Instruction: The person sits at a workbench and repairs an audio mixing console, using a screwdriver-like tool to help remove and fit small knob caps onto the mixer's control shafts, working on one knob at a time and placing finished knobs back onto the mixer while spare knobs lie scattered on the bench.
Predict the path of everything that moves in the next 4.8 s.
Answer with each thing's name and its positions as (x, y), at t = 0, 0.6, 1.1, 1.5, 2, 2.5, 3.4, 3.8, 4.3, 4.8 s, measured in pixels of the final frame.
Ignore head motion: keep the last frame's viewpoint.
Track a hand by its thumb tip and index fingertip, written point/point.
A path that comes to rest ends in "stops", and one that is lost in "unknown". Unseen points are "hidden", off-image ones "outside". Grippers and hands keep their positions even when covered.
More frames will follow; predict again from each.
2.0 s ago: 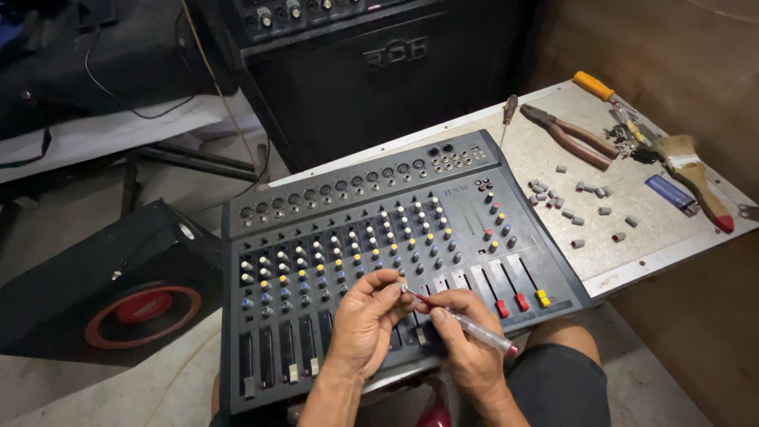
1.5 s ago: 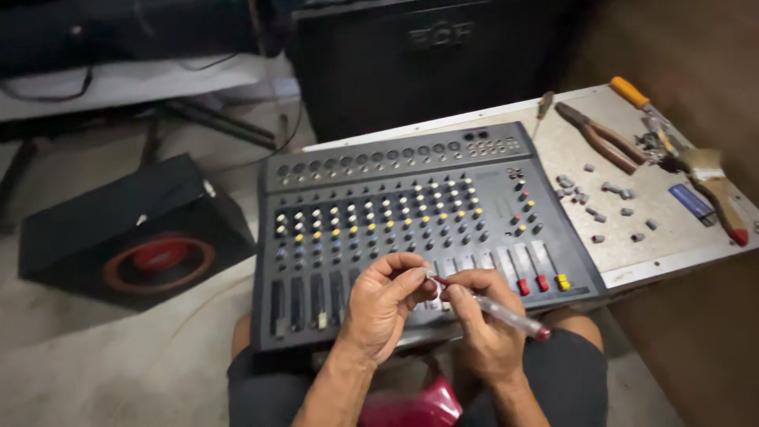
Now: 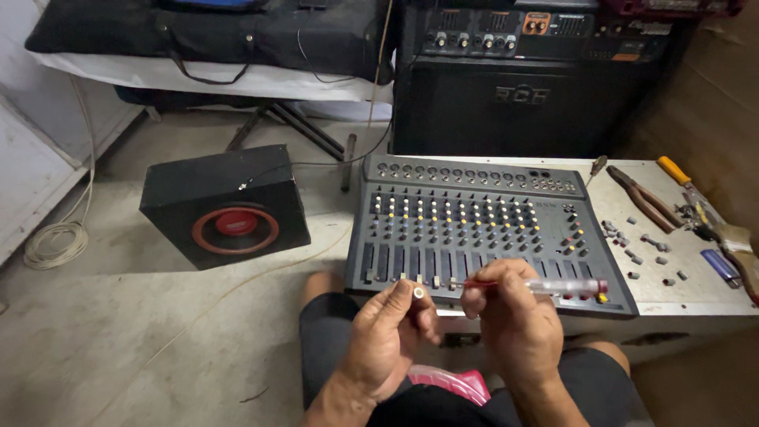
clear screwdriver with red cap: (543, 287) (479, 350) (483, 351) (487, 350) (540, 365) (522, 376) (506, 357) (469, 354) stops
small grey knob cap with white top: (419, 293) (430, 315) (432, 315) (435, 315) (419, 305) (421, 309) (398, 292) (410, 301) (418, 307) (418, 304)
left hand: (401, 282)/(422, 303) (410, 310)/(436, 307) (408, 302)/(438, 312) (411, 304)/(443, 307) (398, 292)/(418, 310) (401, 296)/(419, 313) (378, 281)/(401, 296) (390, 289)/(414, 302) (401, 297)/(434, 301) (400, 292)/(422, 303)
right hand: (510, 279)/(490, 276) (428, 331)/(443, 311) (431, 329)/(447, 313) (427, 332)/(448, 311) (488, 330)/(470, 310) (462, 340)/(460, 329) (453, 324)/(448, 309) (418, 321)/(432, 297) (421, 316)/(437, 304) (423, 318)/(439, 305)

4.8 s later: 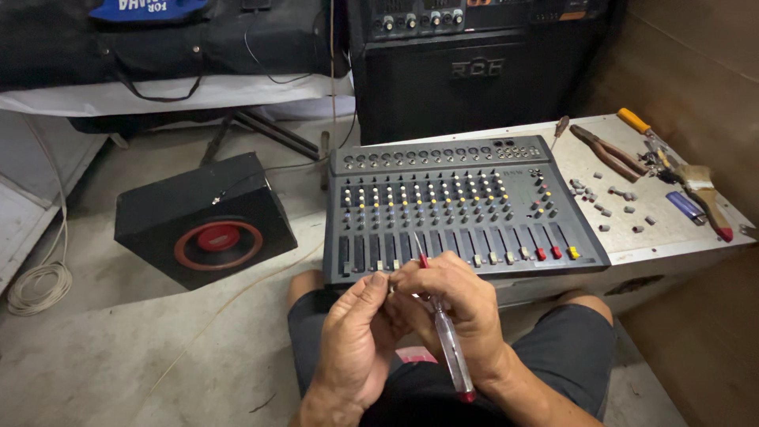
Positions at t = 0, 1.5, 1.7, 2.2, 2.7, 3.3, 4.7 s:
clear screwdriver with red cap: (445, 326) (465, 274) (490, 258) (487, 239) (525, 206) (508, 217) (492, 228)
small grey knob cap with white top: (390, 287) (426, 246) (442, 232) (455, 210) (447, 197) (440, 183) (446, 192)
left hand: (374, 279)/(396, 285) (414, 241)/(423, 239) (431, 232)/(437, 229) (447, 212)/(450, 209) (440, 183)/(439, 179) (434, 179)/(438, 175) (437, 189)/(443, 187)
right hand: (396, 299)/(406, 284) (433, 257)/(438, 239) (454, 240)/(460, 231) (459, 218)/(463, 214) (496, 183)/(486, 182) (485, 193)/(476, 192) (477, 214)/(476, 207)

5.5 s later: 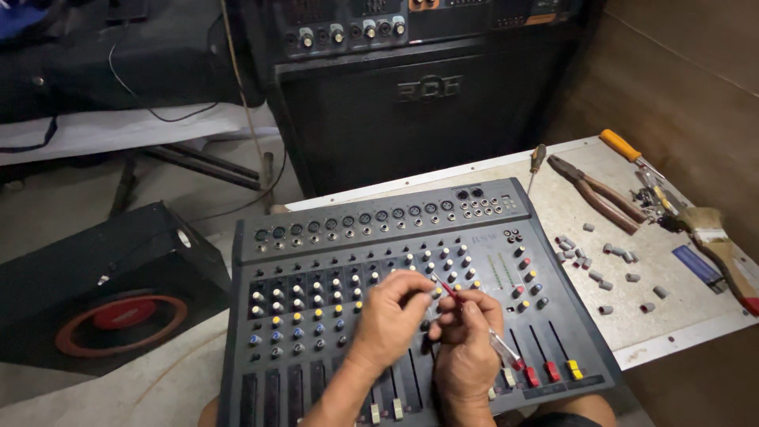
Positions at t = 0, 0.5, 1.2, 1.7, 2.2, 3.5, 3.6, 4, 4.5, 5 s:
clear screwdriver with red cap: (484, 326) (485, 324) (476, 330) (473, 331) stops
small grey knob cap with white top: (434, 292) (433, 288) (413, 283) (410, 283) (387, 257) hidden hidden hidden hidden hidden
left hand: (425, 298)/(431, 292) (422, 291)/(427, 285) (401, 281)/(412, 277) (399, 282)/(411, 277) (379, 259)/(378, 252) (389, 256)/(386, 252) (388, 256)/(386, 252) (394, 256)/(382, 256) (393, 255)/(382, 255) (382, 260)/(389, 250)
right hand: (473, 305)/(465, 296) (477, 303)/(465, 296) (476, 310)/(458, 304) (468, 311)/(451, 305) (463, 305)/(449, 300) (456, 303)/(441, 302) stops

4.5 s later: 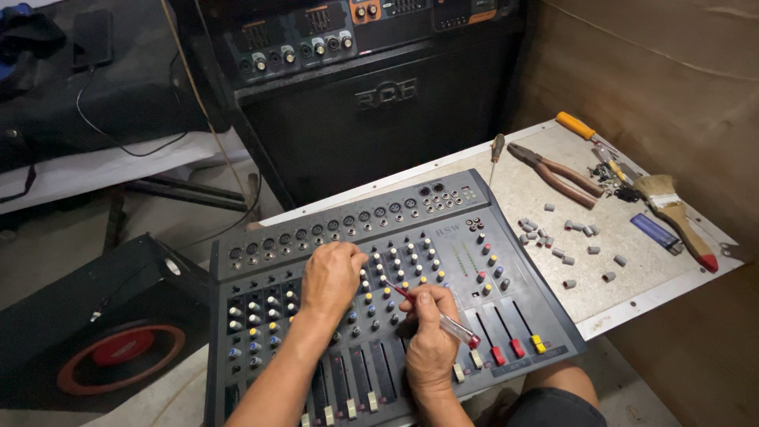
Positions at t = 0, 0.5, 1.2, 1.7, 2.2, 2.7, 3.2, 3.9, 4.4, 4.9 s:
left hand: (366, 256)/(356, 257) (355, 262)/(361, 252) (359, 257)/(357, 253) (367, 253)/(351, 258) (356, 260)/(360, 254) (371, 271)/(371, 269) (349, 247)/(348, 244) (361, 262)/(360, 251) stops

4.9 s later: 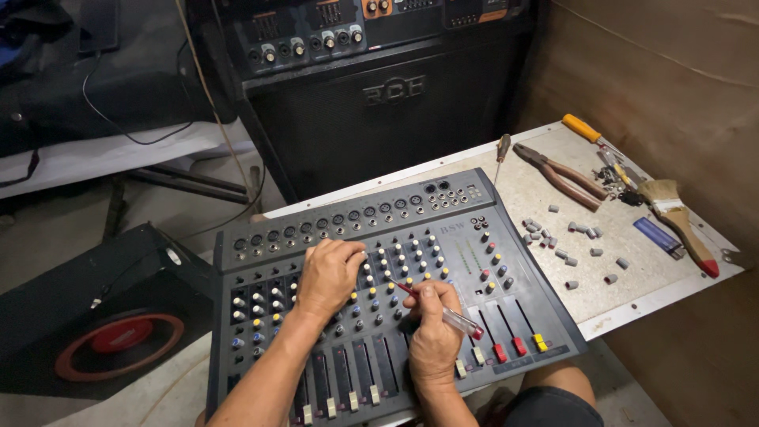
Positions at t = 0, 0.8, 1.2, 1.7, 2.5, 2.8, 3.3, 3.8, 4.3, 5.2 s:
clear screwdriver with red cap: (442, 312) (442, 312) (442, 310) (444, 307) (566, 294) (620, 297) (652, 276) (650, 275) (592, 271) (601, 244)
small grey knob cap: (623, 263) (623, 263) (623, 263) (623, 263) (623, 263) (623, 263) (623, 263) (598, 250) hidden hidden
left hand: (362, 255)/(362, 251) (367, 253)/(355, 258) (355, 241)/(353, 242) (358, 249)/(358, 249) (510, 277)/(507, 273) (551, 287)/(546, 285) (558, 278)/(554, 275) (583, 267)/(587, 250) (563, 286)/(556, 270) (567, 300)/(543, 264)
right hand: (430, 287)/(417, 290) (428, 288)/(416, 290) (427, 286)/(415, 288) (429, 280)/(418, 282) (553, 267)/(541, 263) (606, 267)/(597, 263) (630, 261)/(644, 255) (619, 256)/(621, 254) (572, 259)/(583, 253) (601, 246)/(596, 226)

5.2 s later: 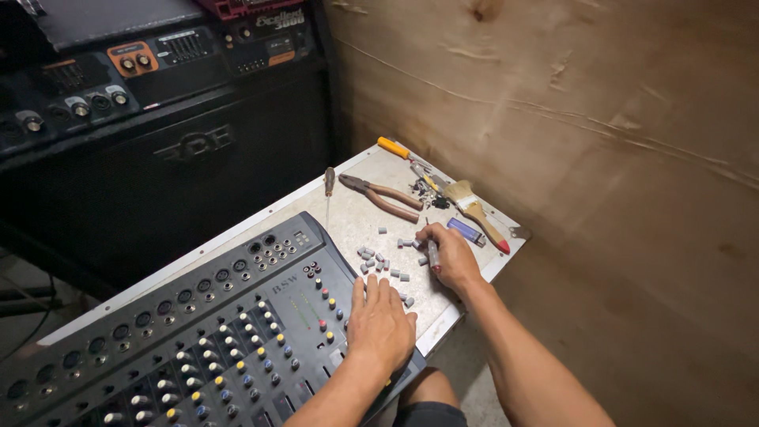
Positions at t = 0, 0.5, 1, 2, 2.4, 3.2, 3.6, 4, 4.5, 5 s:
clear screwdriver with red cap: (432, 250) (439, 258) (429, 310) outside outside outside outside outside outside outside
small grey knob cap with white top: (422, 249) (421, 253) (390, 295) (257, 423) (259, 426) (257, 424) (260, 422) (263, 422) (267, 421) (257, 423)
left hand: (414, 315)/(388, 286) (416, 313)/(394, 287) (386, 304)/(381, 294) outside/(251, 421) outside/(253, 421) outside/(254, 419) (262, 425)/(255, 421) (268, 422)/(255, 421) (271, 423)/(262, 420) (266, 420)/(253, 411)
right hand: (433, 252)/(423, 236) (425, 259)/(427, 248) (397, 306)/(407, 292) (280, 417)/(280, 404) (276, 424)/(275, 410) (278, 418)/(275, 407) (276, 420)/(273, 406) (279, 419)/(275, 405) (287, 418)/(277, 408) outside/(267, 421)

